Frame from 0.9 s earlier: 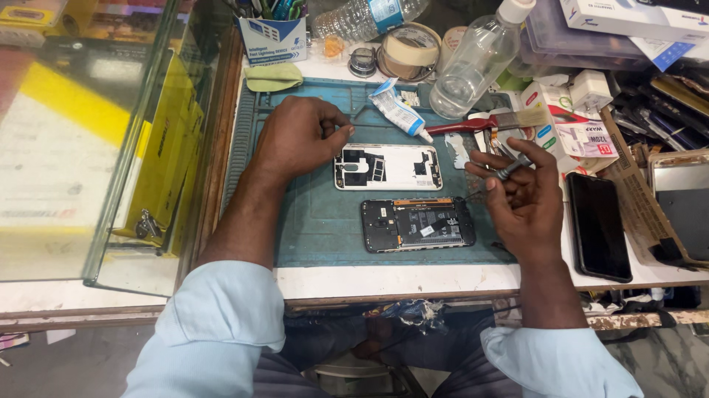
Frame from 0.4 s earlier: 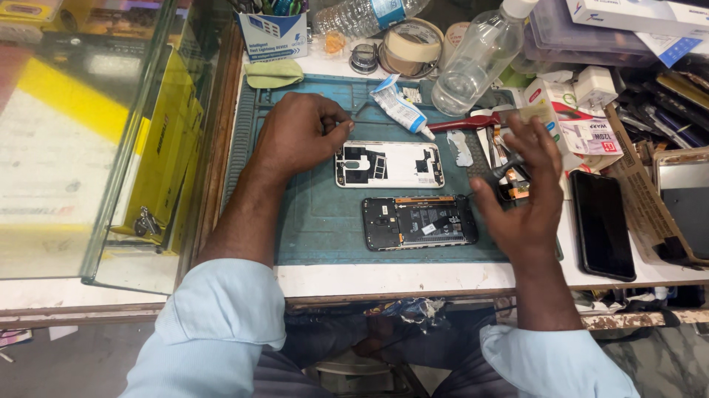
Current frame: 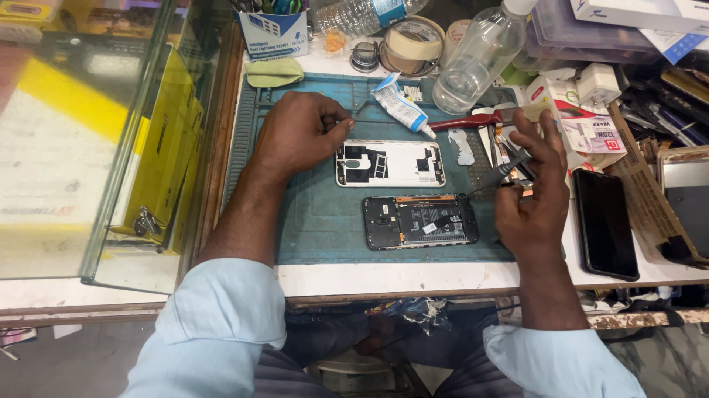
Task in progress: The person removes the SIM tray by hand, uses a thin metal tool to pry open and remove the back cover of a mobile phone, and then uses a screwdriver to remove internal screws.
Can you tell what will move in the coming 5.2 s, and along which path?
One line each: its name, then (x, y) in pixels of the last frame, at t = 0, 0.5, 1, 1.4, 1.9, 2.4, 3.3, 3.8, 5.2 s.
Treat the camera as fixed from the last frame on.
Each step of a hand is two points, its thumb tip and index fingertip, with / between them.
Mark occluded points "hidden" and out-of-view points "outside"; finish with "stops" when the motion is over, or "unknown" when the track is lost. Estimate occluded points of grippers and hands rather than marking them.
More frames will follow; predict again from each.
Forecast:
grey precision screwdriver: (504, 170) (500, 169) (499, 169) (497, 166) (496, 167) (499, 167) (489, 145) (480, 127) (496, 172)
right hand: (506, 183)/(517, 132) (503, 176)/(521, 126) (503, 168)/(520, 123) (497, 175)/(513, 123) (496, 174)/(511, 128) (486, 171)/(521, 124) (477, 144)/(490, 132) (465, 133)/(482, 121) (479, 175)/(510, 137)

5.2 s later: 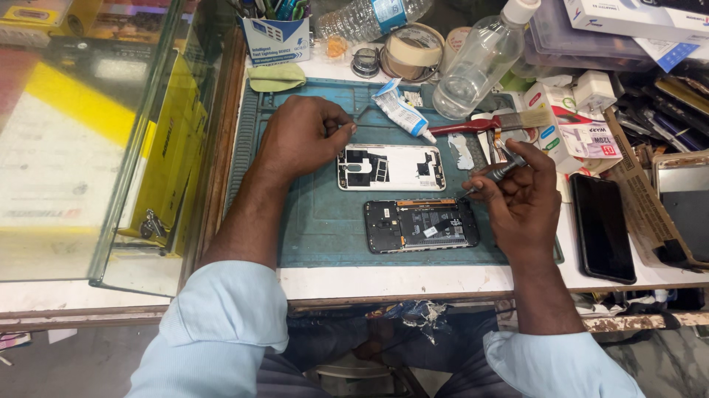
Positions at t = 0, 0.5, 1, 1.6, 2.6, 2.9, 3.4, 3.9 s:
right hand: (480, 179)/(511, 142) (470, 179)/(508, 147) (471, 183)/(494, 147) (482, 175)/(504, 133) (488, 181)/(499, 129) (486, 183)/(501, 130) (482, 185)/(500, 129) (484, 187)/(500, 136)

